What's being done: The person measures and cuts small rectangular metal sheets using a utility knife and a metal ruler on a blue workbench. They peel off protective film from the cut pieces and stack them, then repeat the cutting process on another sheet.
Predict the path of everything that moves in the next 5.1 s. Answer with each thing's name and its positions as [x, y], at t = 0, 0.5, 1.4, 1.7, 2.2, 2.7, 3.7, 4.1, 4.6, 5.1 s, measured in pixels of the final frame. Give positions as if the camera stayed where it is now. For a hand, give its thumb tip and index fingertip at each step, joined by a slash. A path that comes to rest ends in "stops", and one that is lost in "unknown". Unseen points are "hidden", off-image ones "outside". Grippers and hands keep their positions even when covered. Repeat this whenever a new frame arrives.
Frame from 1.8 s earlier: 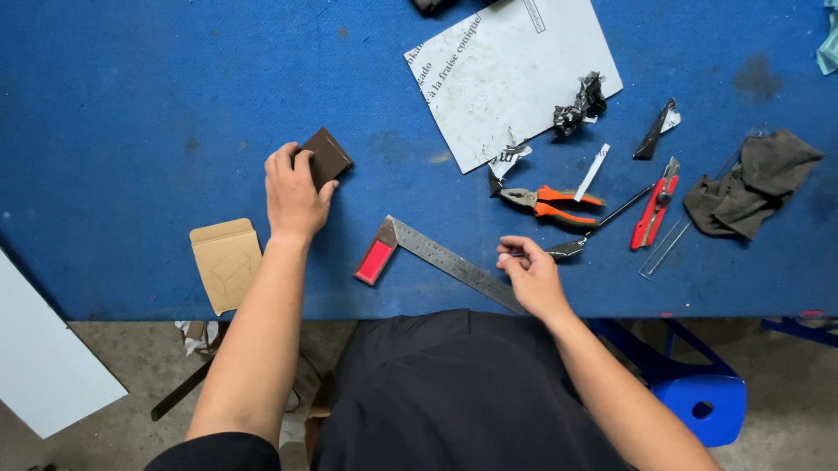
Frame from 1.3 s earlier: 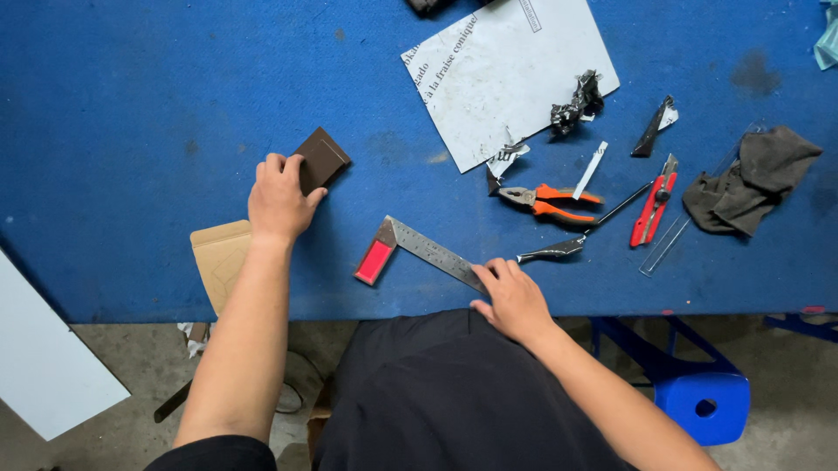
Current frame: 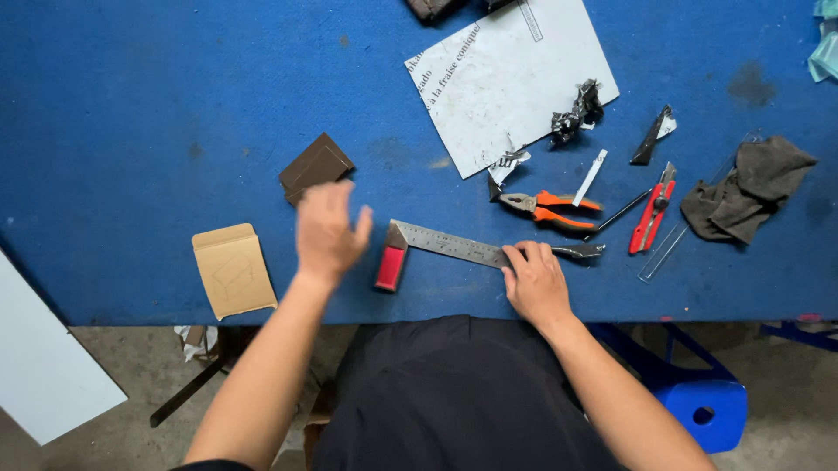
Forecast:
white film-covered metal sheet: [512, 77] [512, 77] [512, 77] [512, 77] [512, 77] [512, 77] [489, 199] [480, 203] [463, 204] [437, 182]
metal try square with red handle: [443, 243] [447, 243] [397, 278] stops
crumpled black and white film wad: [576, 113] [576, 113] [579, 113] [564, 89] [538, 49] [511, 8] [521, 265] hidden hidden hidden
folded black and white film scrap: [653, 135] [653, 135] [653, 135] [674, 121] [582, 59] hidden hidden hidden hidden hidden
left hand: [365, 212]/[351, 187] [414, 257]/[392, 211] [417, 231]/[386, 180] [417, 228]/[385, 178] [418, 233]/[384, 178] [418, 232]/[385, 178] [430, 217]/[424, 189] [421, 225]/[410, 197] [404, 226]/[395, 202] [373, 209]/[347, 185]
right hand: [507, 270]/[505, 251] [536, 234]/[536, 189] [565, 134]/[567, 121] [660, 113]/[714, 108] [555, 65]/[572, 40] [525, 10]/[527, 4] [525, 272]/[519, 271] [517, 250]/[516, 256] [545, 251]/[551, 241] [534, 260]/[540, 245]

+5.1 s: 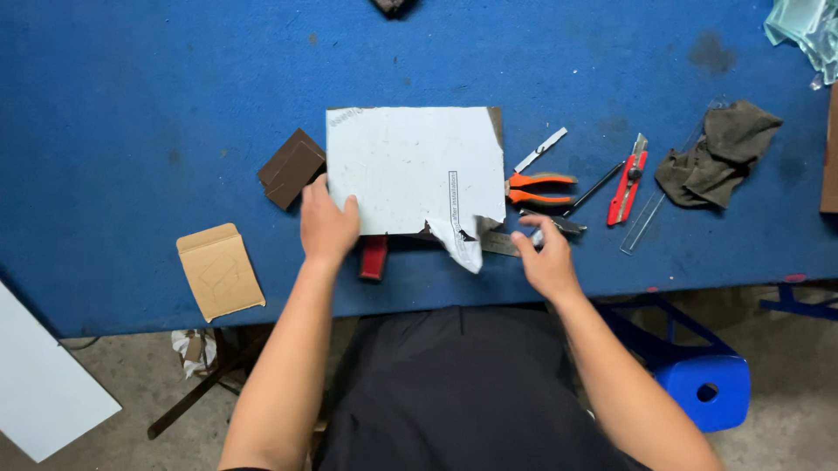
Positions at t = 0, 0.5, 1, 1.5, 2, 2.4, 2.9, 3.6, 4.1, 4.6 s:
white film-covered metal sheet: [415, 171] [417, 171] [417, 171] [416, 173] [417, 176] [410, 168] [404, 164] [408, 165] [404, 161] [375, 213]
crumpled black and white film wad: hidden [502, 293] [520, 279] [512, 275] [486, 264] [474, 240] hidden hidden [718, 192] [718, 192]
left hand: [352, 200]/[325, 179] [454, 268]/[463, 245] [451, 278]/[459, 263] [434, 245]/[442, 247] [466, 269]/[465, 265] [438, 218]/[441, 224] [453, 218]/[452, 220] [338, 208]/[317, 198] [322, 201]/[305, 170] [258, 164]/[274, 174]
right hand: [513, 238]/[518, 223] [488, 256]/[482, 252] [515, 259]/[509, 242] [505, 248]/[495, 239] [468, 268]/[485, 240] [458, 245]/[467, 231] [519, 234]/[524, 213] [707, 205]/[765, 177] [480, 222]/[471, 205] [498, 180]/[521, 138]

